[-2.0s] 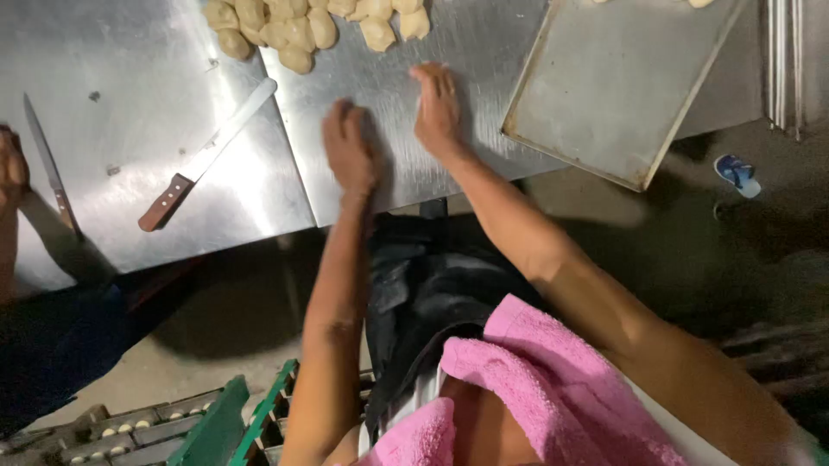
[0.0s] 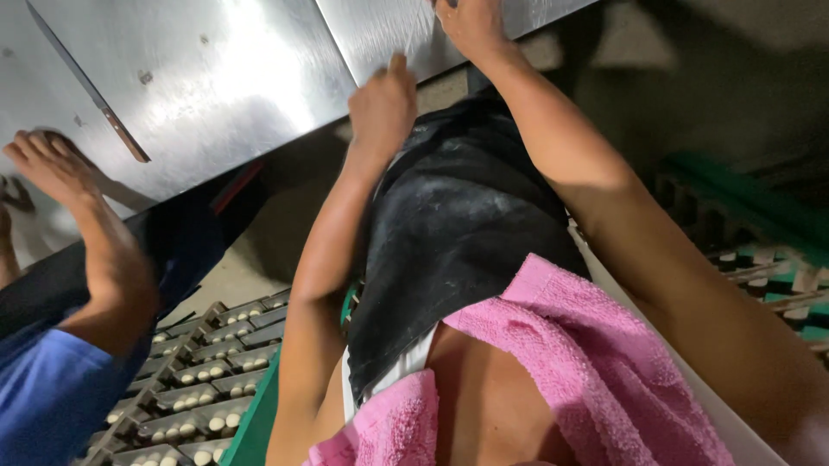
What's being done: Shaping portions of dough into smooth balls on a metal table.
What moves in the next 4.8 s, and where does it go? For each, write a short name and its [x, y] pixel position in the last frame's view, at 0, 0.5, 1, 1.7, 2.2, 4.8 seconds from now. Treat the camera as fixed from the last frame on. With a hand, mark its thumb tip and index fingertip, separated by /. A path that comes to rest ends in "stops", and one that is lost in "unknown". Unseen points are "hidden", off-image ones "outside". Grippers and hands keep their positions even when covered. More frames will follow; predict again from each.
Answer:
round-tipped knife with wide wooden handle: hidden hidden [415, 99] [443, 98] hidden [237, 118]
left hand: [406, 83]/[400, 72] [405, 84]/[401, 68] [410, 132]/[414, 116] [436, 145]/[437, 132] [457, 79]/[455, 65] [466, 80]/[470, 61]

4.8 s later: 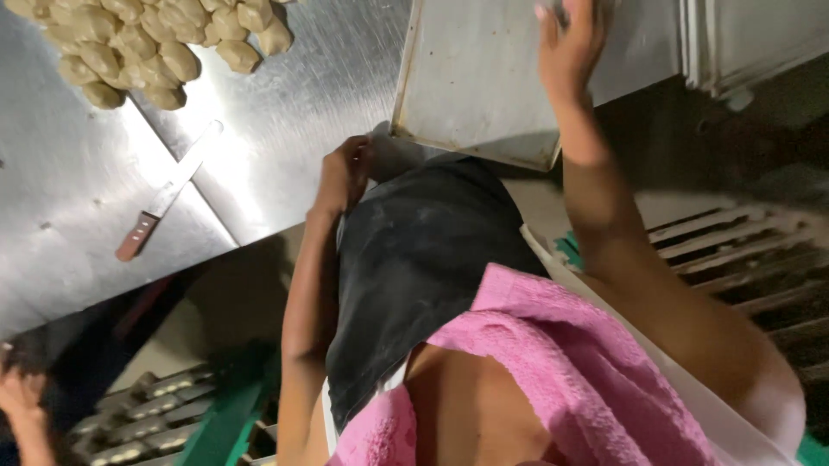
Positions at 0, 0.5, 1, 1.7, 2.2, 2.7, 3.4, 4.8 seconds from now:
round-tipped knife with wide wooden handle: [168, 192] [168, 192] [201, 192] [76, 225] stops
small pale dough ball: hidden hidden outside [373, 80] hidden hidden hidden hidden
left hand: [364, 154]/[366, 139] [294, 178]/[280, 159] [207, 220]/[186, 209] [319, 122]/[315, 113] [299, 146]/[287, 141] [317, 170]/[313, 162] [309, 135]/[302, 116] [284, 100]/[270, 78]

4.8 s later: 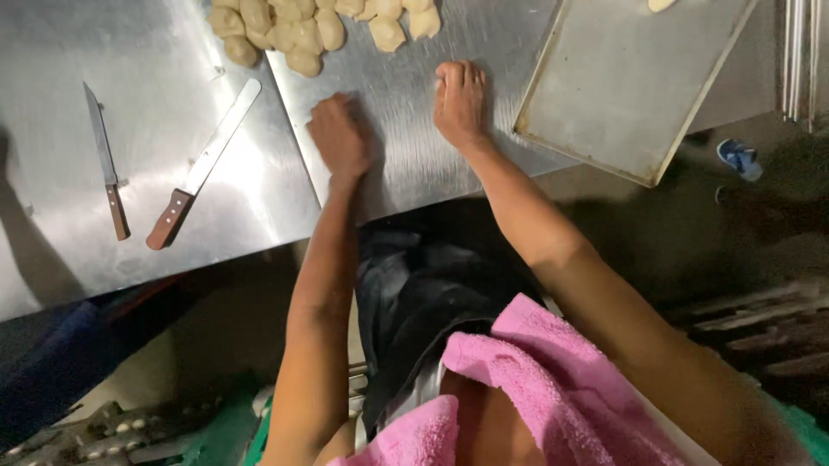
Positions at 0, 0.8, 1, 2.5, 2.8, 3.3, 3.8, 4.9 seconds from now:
round-tipped knife with wide wooden handle: [203, 164] [203, 164] [203, 164] [203, 164] [238, 149] [323, 176] [410, 203] [447, 157]
small pale dough ball: hidden hidden hidden [388, 149] [409, 126] [416, 125] hidden [428, 149]
left hand: [350, 117]/[344, 95] [359, 114]/[357, 95] [395, 126]/[393, 110] [273, 160]/[265, 150] [227, 192]/[214, 172] [394, 178]/[386, 181] [366, 224]/[362, 224] [417, 181]/[422, 158]
right hand: [440, 83]/[442, 70] [430, 85]/[432, 71] [416, 100]/[411, 87] [407, 150]/[418, 116] [399, 133]/[413, 116] [413, 130]/[420, 124] unknown

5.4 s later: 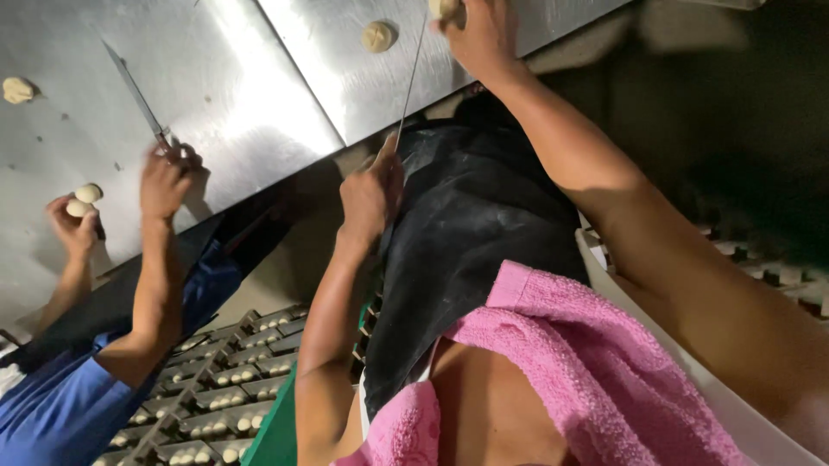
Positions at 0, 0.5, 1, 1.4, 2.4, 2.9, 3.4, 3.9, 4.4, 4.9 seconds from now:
round-tipped knife with wide wooden handle: [408, 93] [425, 84] [310, 77] [312, 78] [289, 112] [314, 87] [203, 127] stops
small pale dough ball: [378, 36] [378, 36] [378, 36] [433, 52] hidden hidden hidden hidden hidden hidden
small pale dough ball: [443, 6] [450, 12] [437, 32] hidden hidden hidden hidden hidden hidden hidden
left hand: [398, 161]/[395, 132] [403, 138]/[406, 108] [309, 136]/[295, 107] [313, 123]/[291, 104] [356, 115]/[336, 106] [313, 139]/[302, 135] [340, 58]/[314, 28] [361, 93]/[347, 69] [394, 18]/[383, 6] [363, 58]/[353, 38]
right hand: [438, 20]/outside [462, 20]/[468, 8] [438, 44]/[429, 19] [441, 57]/[420, 39] unknown

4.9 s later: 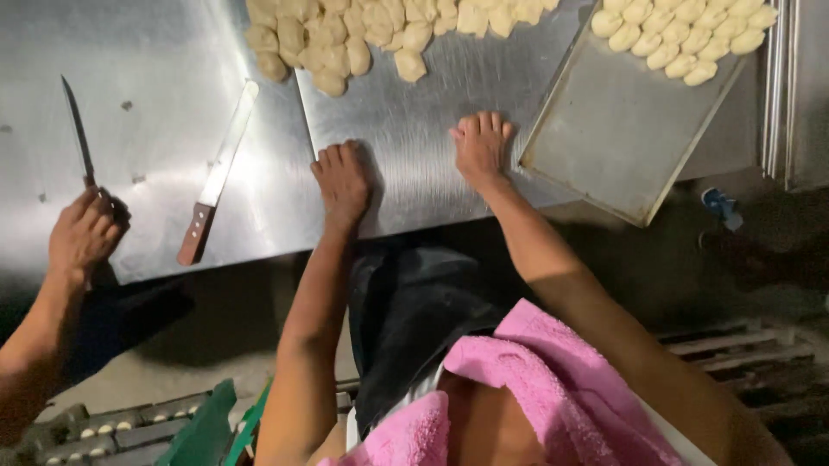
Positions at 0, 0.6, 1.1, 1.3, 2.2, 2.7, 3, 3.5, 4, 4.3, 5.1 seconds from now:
round-tipped knife with wide wooden handle: [219, 172] [219, 172] [219, 172] [219, 172] [219, 172] [219, 172] [219, 172] [219, 172] [219, 172] [219, 172] [321, 196]
small pale dough ball: hidden hidden hidden hidden hidden hidden hidden hidden [357, 167] [380, 166] [407, 160]
small pale dough ball: hidden hidden hidden hidden [476, 154] [444, 153] [424, 152] [389, 151] [401, 143] [431, 143] hidden
left hand: [361, 165]/[358, 149] [372, 191]/[371, 176] [396, 148]/[394, 137] [388, 197]/[390, 178] [374, 186]/[373, 172] [395, 164]/[395, 150] [346, 180]/[344, 160] [379, 186]/[379, 156] [367, 172]/[354, 155] [260, 185]/[225, 162] [377, 214]/[374, 207]
right hand: [452, 136]/[462, 132] [445, 177]/[442, 167] [412, 134]/[412, 126] [431, 172]/[431, 164] [468, 150]/[472, 139] [414, 144]/[409, 133] [444, 133]/[443, 124] [390, 154]/[384, 133] [400, 153]/[401, 125] [385, 179]/[393, 150] [403, 166]/[414, 161]

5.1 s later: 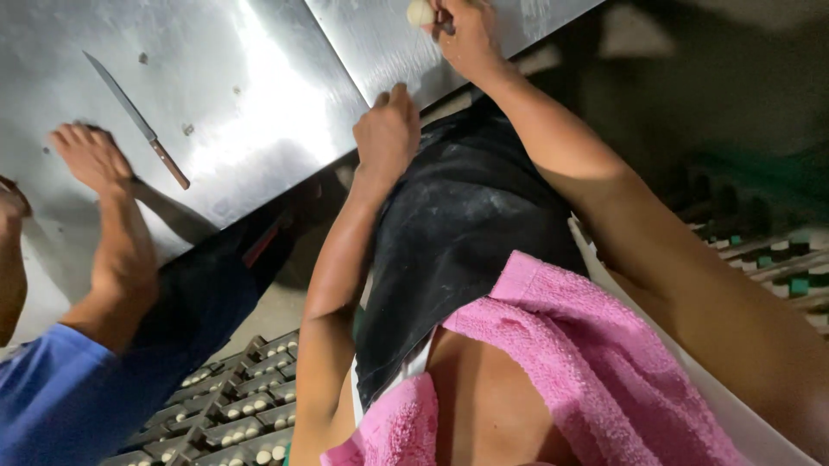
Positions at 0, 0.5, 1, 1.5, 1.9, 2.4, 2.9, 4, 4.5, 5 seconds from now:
round-tipped knife with wide wooden handle: [322, 122] [409, 96] [411, 115] [438, 120] [458, 124] [472, 54] [322, 108] [292, 79] [292, 79] [322, 89]
small pale dough ball: [421, 13] [428, 7] [429, 9] [438, 30] [438, 30] [438, 30] [438, 30] hidden hidden hidden
small pale dough ball: hidden hidden hidden outside outside outside [489, 1] hidden hidden hidden
left hand: [408, 102]/[402, 95] [389, 164]/[387, 153] [399, 158]/[397, 149] [449, 80]/[445, 71] [430, 162]/[429, 151] [447, 94]/[443, 90] [317, 159]/[310, 139] [379, 87]/[358, 75] [379, 94]/[360, 89] [324, 124]/[291, 116]
right hand: [423, 24]/[433, 10] [425, 26]/[434, 11] [433, 10]/[438, 2] outside [478, 5]/outside [478, 2]/outside [472, 15]/outside unknown

